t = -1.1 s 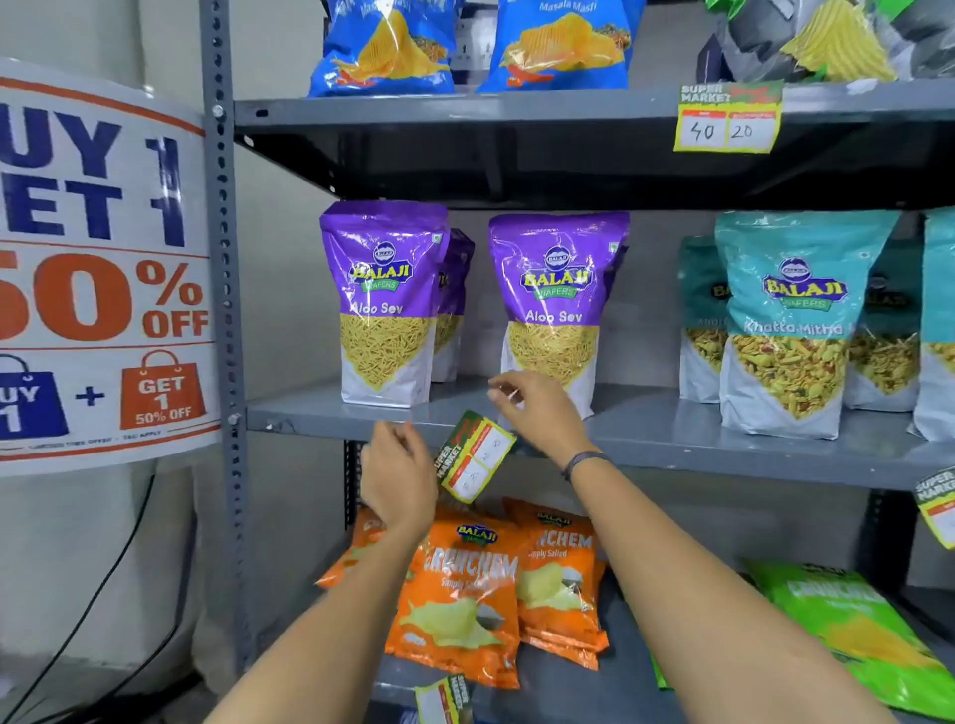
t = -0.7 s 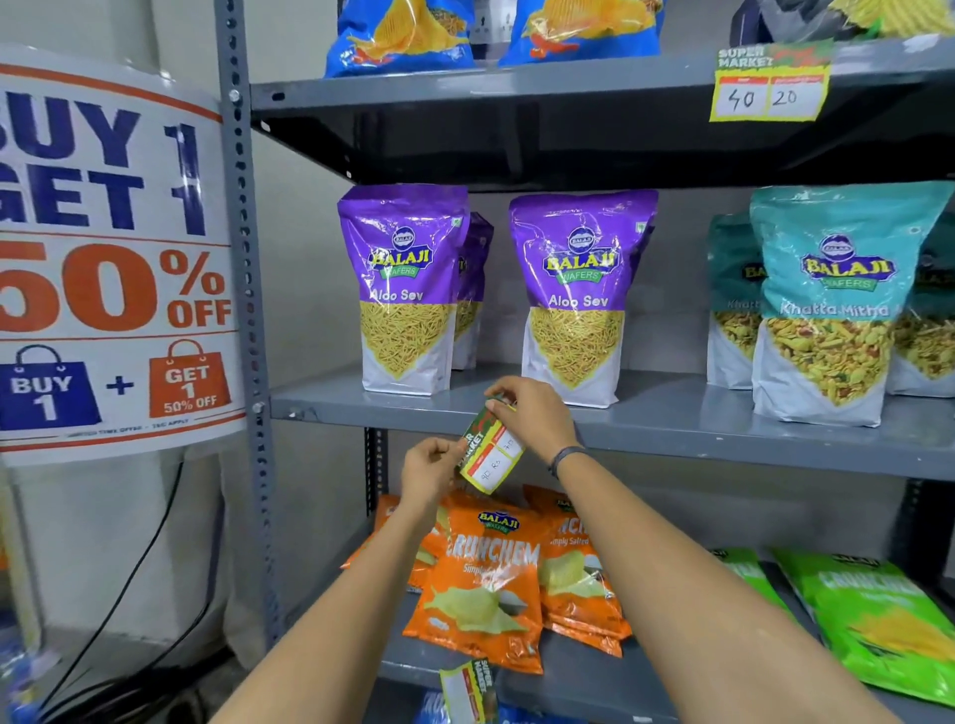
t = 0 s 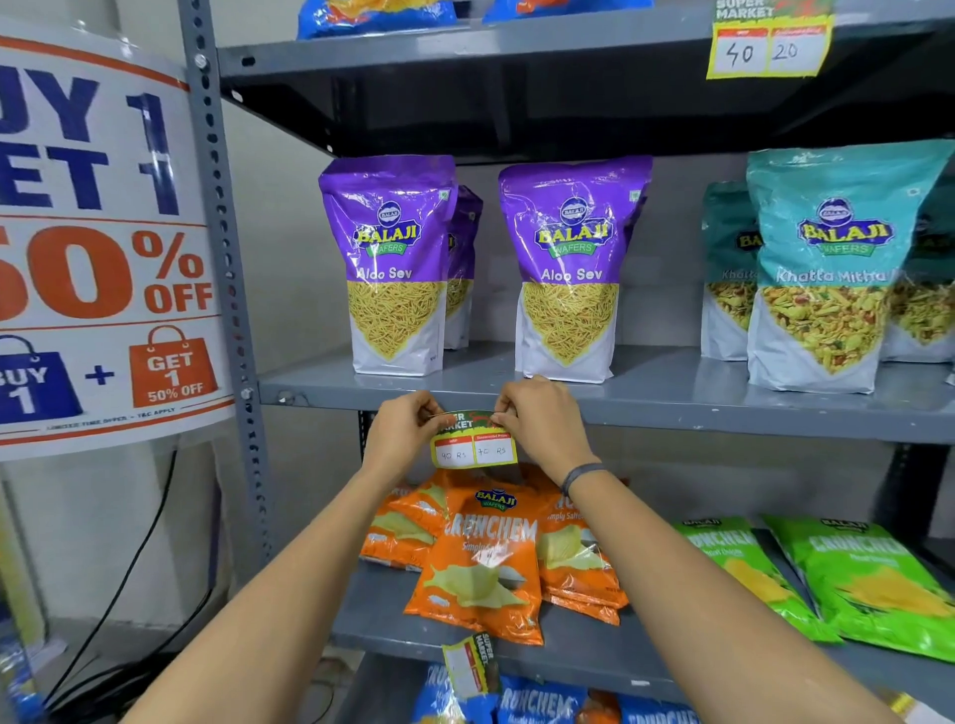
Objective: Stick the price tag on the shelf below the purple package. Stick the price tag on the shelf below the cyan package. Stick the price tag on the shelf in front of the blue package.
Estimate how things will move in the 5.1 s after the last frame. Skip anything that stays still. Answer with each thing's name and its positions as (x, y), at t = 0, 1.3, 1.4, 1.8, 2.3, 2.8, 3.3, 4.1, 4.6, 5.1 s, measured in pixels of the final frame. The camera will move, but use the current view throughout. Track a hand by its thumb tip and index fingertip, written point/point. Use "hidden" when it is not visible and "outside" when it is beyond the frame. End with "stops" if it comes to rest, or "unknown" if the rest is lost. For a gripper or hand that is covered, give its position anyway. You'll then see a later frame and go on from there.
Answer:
yellow and green price tag: (473, 443) (452, 427) stops
yellow and green price tag: outside outside outside (917, 450) (936, 450) (938, 480) outside outside stops
yellow and green price tag: (922, 712) (922, 712) (922, 712) (922, 712) (922, 712) (922, 712) (922, 712) (922, 712) (910, 723) outside
left hand: (453, 418)/(441, 422) (769, 418)/(755, 423) (871, 429)/(848, 441) outside outside outside outside outside/(916, 510) outside outside
right hand: (492, 411)/(500, 411) (880, 401)/(878, 404) outside outside outside outside outside outside (901, 707)/(888, 679) (884, 700)/(881, 690)

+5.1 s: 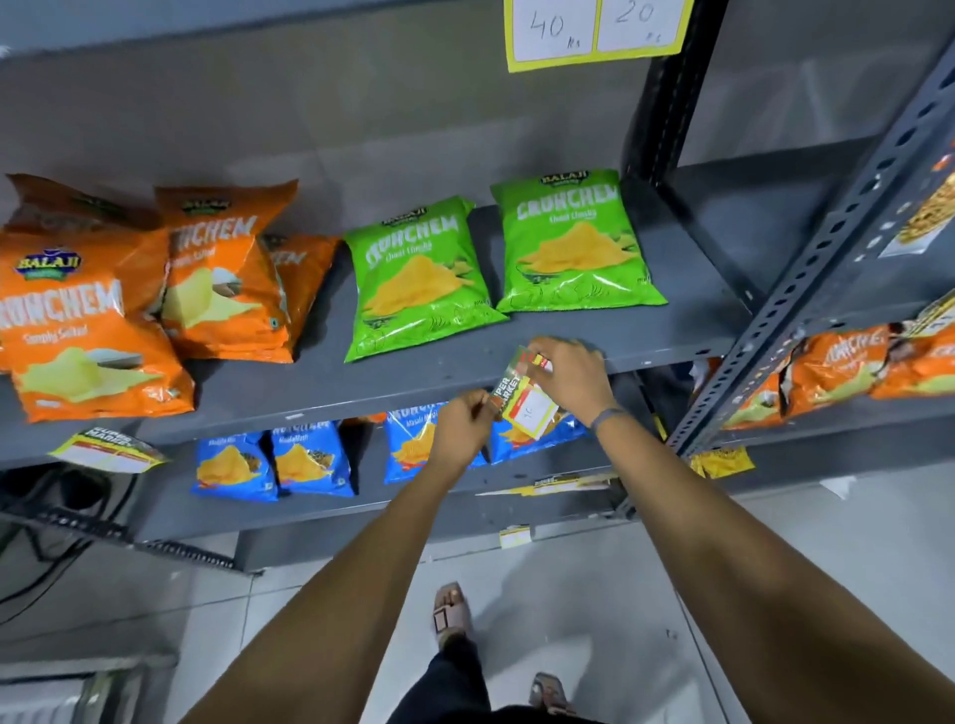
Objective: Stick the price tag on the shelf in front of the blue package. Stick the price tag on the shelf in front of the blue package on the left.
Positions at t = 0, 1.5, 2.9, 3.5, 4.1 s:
yellow and green price tag: (525, 397) (522, 397) (456, 411) stops
yellow and green price tag: (107, 449) (107, 449) (150, 465) (150, 461) (152, 452)
left hand: (493, 401)/(493, 423) (507, 381)/(477, 386) (87, 430)/(91, 444) (100, 460)/(92, 469) (108, 445)/(92, 451)
right hand: (520, 365)/(526, 354) (533, 388)/(544, 385) (141, 456)/(155, 480) (171, 453)/(169, 461) (149, 441)/(158, 452)

